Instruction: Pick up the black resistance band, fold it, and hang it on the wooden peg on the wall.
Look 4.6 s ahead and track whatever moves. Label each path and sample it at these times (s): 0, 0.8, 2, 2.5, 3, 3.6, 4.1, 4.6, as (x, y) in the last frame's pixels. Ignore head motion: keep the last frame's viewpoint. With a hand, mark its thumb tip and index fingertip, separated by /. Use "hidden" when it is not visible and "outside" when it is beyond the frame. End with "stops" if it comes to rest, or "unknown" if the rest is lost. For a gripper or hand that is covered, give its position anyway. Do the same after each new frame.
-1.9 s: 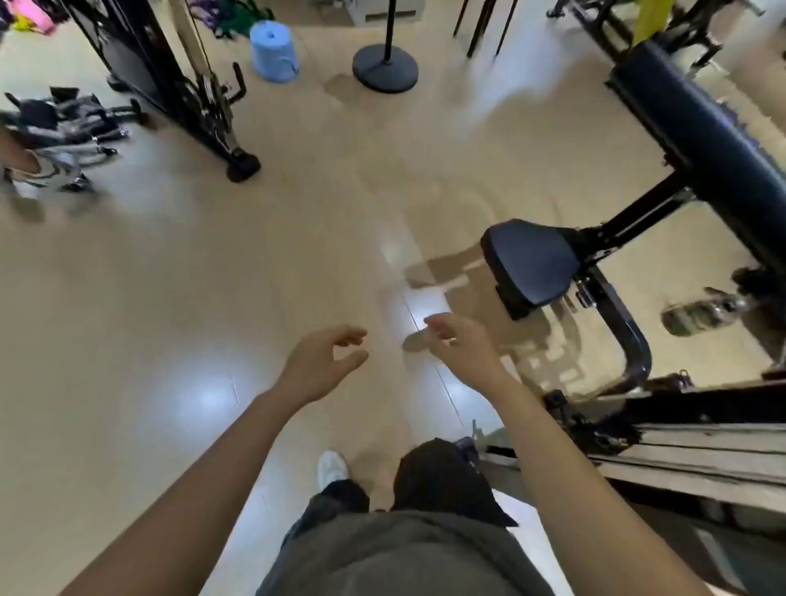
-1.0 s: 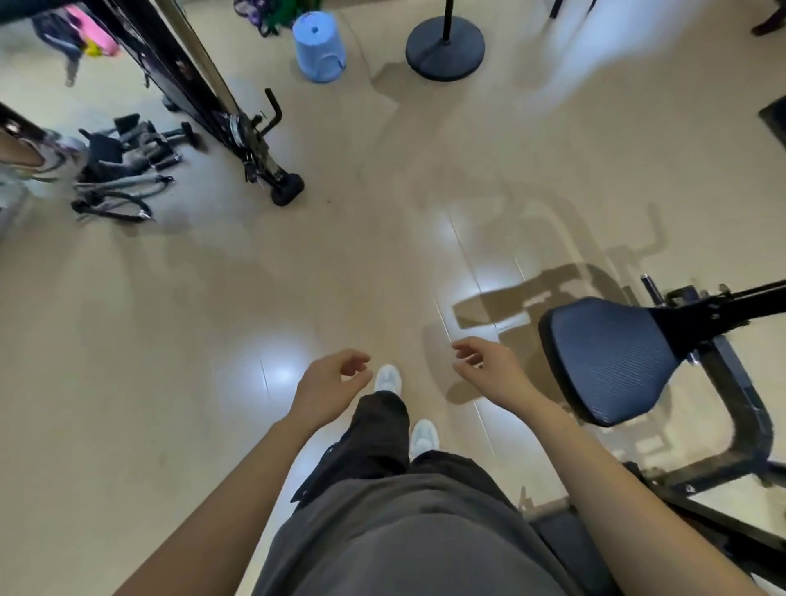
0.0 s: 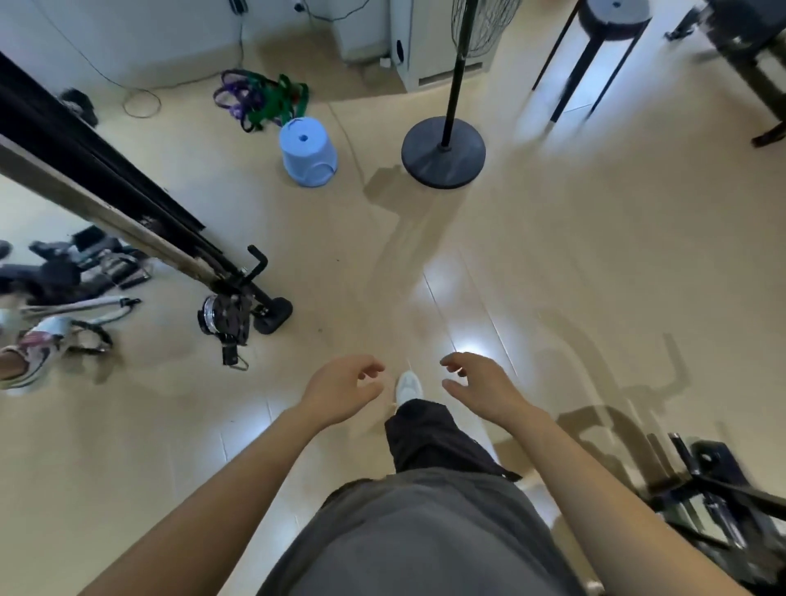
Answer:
black resistance band: (254, 102) (254, 102) (254, 102) (254, 102) (254, 102) (260, 96) (266, 95) (233, 46)
left hand: (382, 381)/(382, 368) (302, 132)/(303, 130) outside outside outside (241, 74)/(240, 76) (254, 81)/(251, 83) outside
right hand: (447, 380)/(441, 362) (363, 130)/(362, 127) outside outside outside (257, 71)/(257, 70) (265, 80)/(266, 76) (254, 39)/(252, 41)

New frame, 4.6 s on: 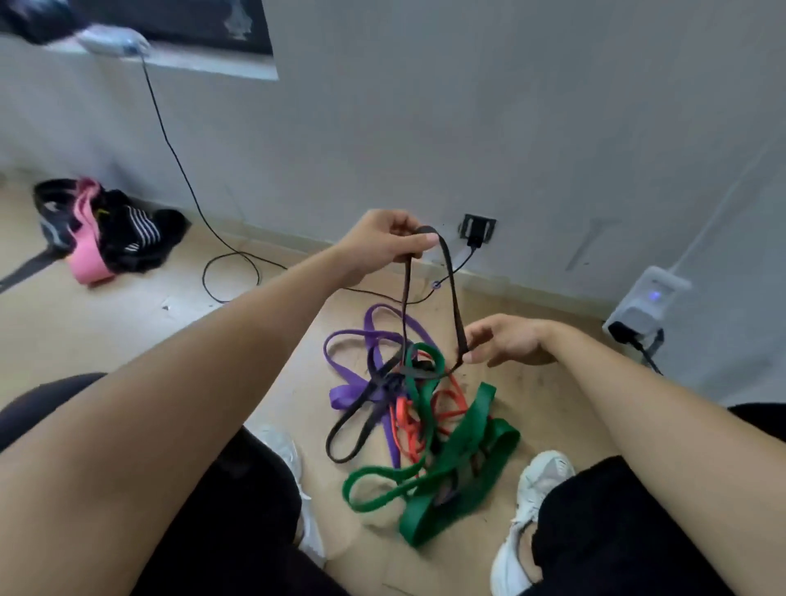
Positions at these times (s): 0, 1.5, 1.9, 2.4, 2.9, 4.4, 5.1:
black resistance band: (407, 332) (451, 257) (428, 232) (405, 219) (413, 185) (438, 214) (452, 263)
left hand: (434, 244)/(424, 244) (492, 205)/(487, 177) (461, 201)/(462, 200) (426, 122)/(433, 119) (437, 54)/(440, 55) (380, 165)/(377, 170) (461, 196)/(458, 171)
right hand: (465, 362)/(458, 357) (501, 141)/(495, 123) (547, 90)/(546, 72) (505, 165)/(512, 159) (415, 218)/(412, 209) (518, 195)/(511, 203) (476, 173)/(471, 160)

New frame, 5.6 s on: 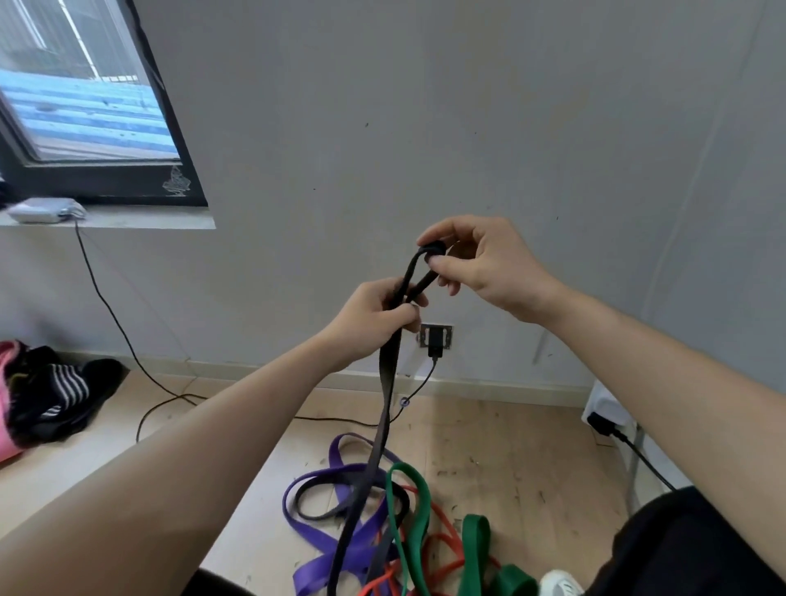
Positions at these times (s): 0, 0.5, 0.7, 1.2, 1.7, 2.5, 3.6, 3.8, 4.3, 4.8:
black resistance band: (388, 369) (341, 340) (346, 353) (355, 345) (356, 339) (372, 335) (385, 250) (368, 229) (379, 333) (413, 321)
left hand: (410, 310)/(421, 307) (368, 304)/(370, 302) (368, 288)/(372, 285) (396, 304)/(400, 296) (376, 310)/(374, 308) (389, 253)/(397, 247) (391, 260)/(395, 234) (371, 242)/(375, 216) (393, 272)/(402, 254) (396, 317)/(406, 285)
right hand: (432, 261)/(422, 248) (496, 249)/(497, 232) (479, 307)/(478, 288) (400, 306)/(397, 295) (473, 219)/(469, 216) (413, 305)/(410, 261) (514, 196)/(509, 189) (491, 250)/(485, 237) (408, 277)/(400, 264) (428, 261)/(413, 253)

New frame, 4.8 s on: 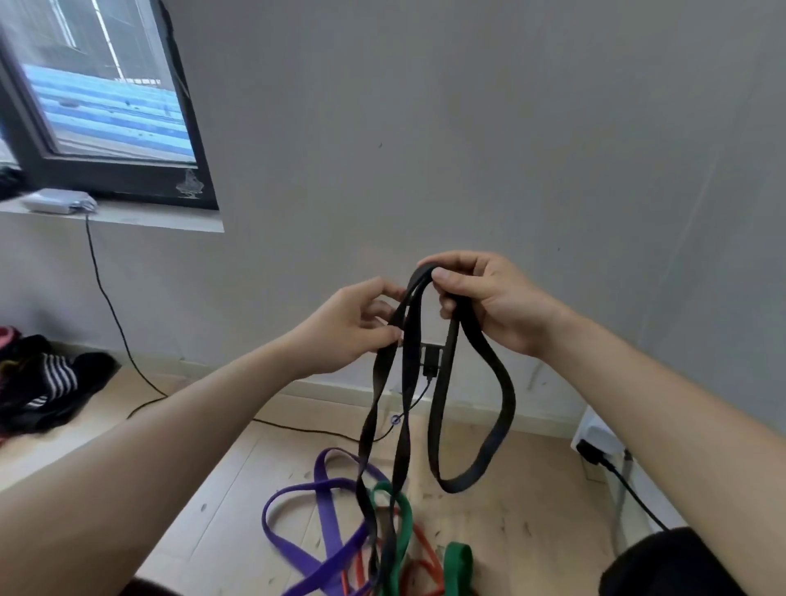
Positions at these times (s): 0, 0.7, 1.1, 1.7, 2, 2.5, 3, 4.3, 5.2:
black resistance band: (413, 338) (423, 273) (402, 317) (416, 304) (430, 263) (420, 277) (412, 292) (423, 318) (421, 286)
left hand: (396, 333)/(408, 302) (406, 295)/(419, 282) (410, 302)/(425, 293) (420, 325)/(429, 314) (404, 287)/(412, 276) (399, 284)/(400, 283) (419, 318)/(402, 285) (405, 330)/(428, 299) (390, 289)/(397, 279)
right hand: (431, 280)/(417, 271) (476, 261)/(461, 250) (411, 310)/(402, 289) (454, 236)/(445, 230) (491, 231)/(481, 227) (437, 293)/(429, 274) (444, 277)/(429, 282) (445, 266)/(435, 263) (465, 331)/(448, 305)

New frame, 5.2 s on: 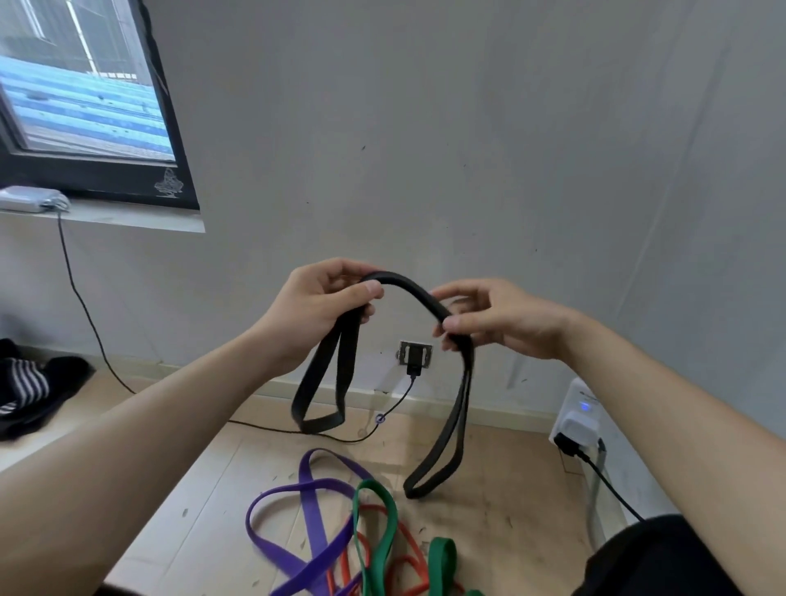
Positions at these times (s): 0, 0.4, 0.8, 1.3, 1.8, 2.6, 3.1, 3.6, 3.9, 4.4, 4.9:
black resistance band: (403, 285) (403, 298) (466, 291) (427, 339) (441, 351) (500, 336) (500, 332) (461, 400) (438, 398) (404, 336) (430, 294)
left hand: (373, 288)/(379, 278) (390, 298)/(394, 282) (376, 295)/(373, 271) (385, 290)/(396, 280) (382, 321)/(383, 304) (342, 321)/(345, 305) (357, 341)/(343, 340) (383, 362)/(388, 320) (405, 346)/(407, 351) (335, 261)/(339, 275) (356, 334)/(353, 324)
right hand: (446, 328)/(429, 304) (401, 298)/(391, 288) (457, 246)/(445, 243) (401, 319)/(388, 282) (410, 281)/(396, 279) (483, 252)/(476, 255) (477, 261)/(470, 263) (429, 313)/(418, 304) (412, 350)/(403, 321) (417, 387)/(417, 381) (433, 272)/(422, 270)

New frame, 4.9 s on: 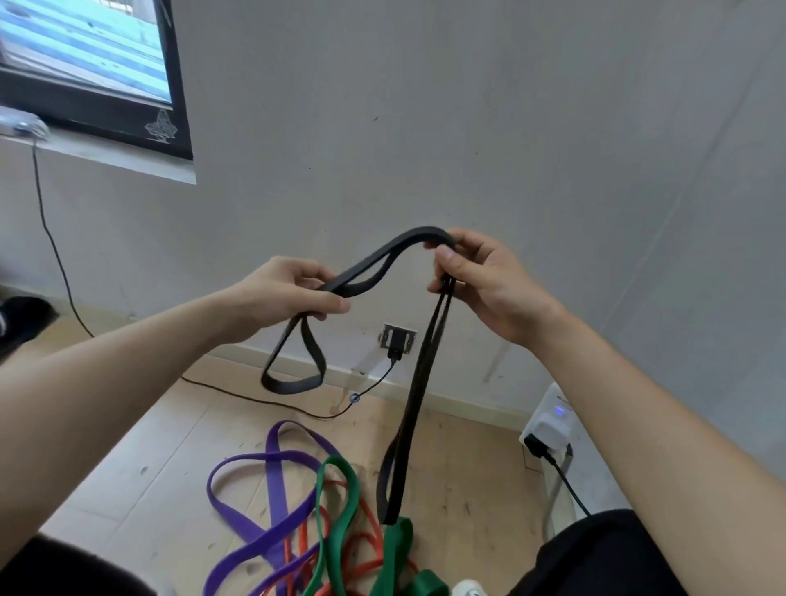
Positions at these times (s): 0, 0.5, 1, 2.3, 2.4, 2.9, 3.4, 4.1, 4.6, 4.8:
black resistance band: (430, 276) (408, 342) (395, 331) (393, 346) (399, 341) (379, 295) (385, 325) (375, 302) (412, 280) (399, 264)
left hand: (349, 307)/(346, 297) (404, 280)/(395, 289) (375, 267)/(375, 257) (417, 366)/(418, 357) (418, 364)/(416, 356) (397, 313)/(395, 299) (398, 319)/(403, 312) (380, 335)/(387, 322) (415, 307)/(419, 305) (395, 284)/(400, 279)
right hand: (437, 255)/(426, 251) (398, 306)/(396, 279) (395, 295)/(394, 288) (415, 264)/(418, 239) (437, 240)/(445, 220) (499, 293)/(492, 264) (389, 338)/(380, 312) (394, 294)/(392, 286) (472, 233)/(471, 238) (470, 285)/(467, 285)

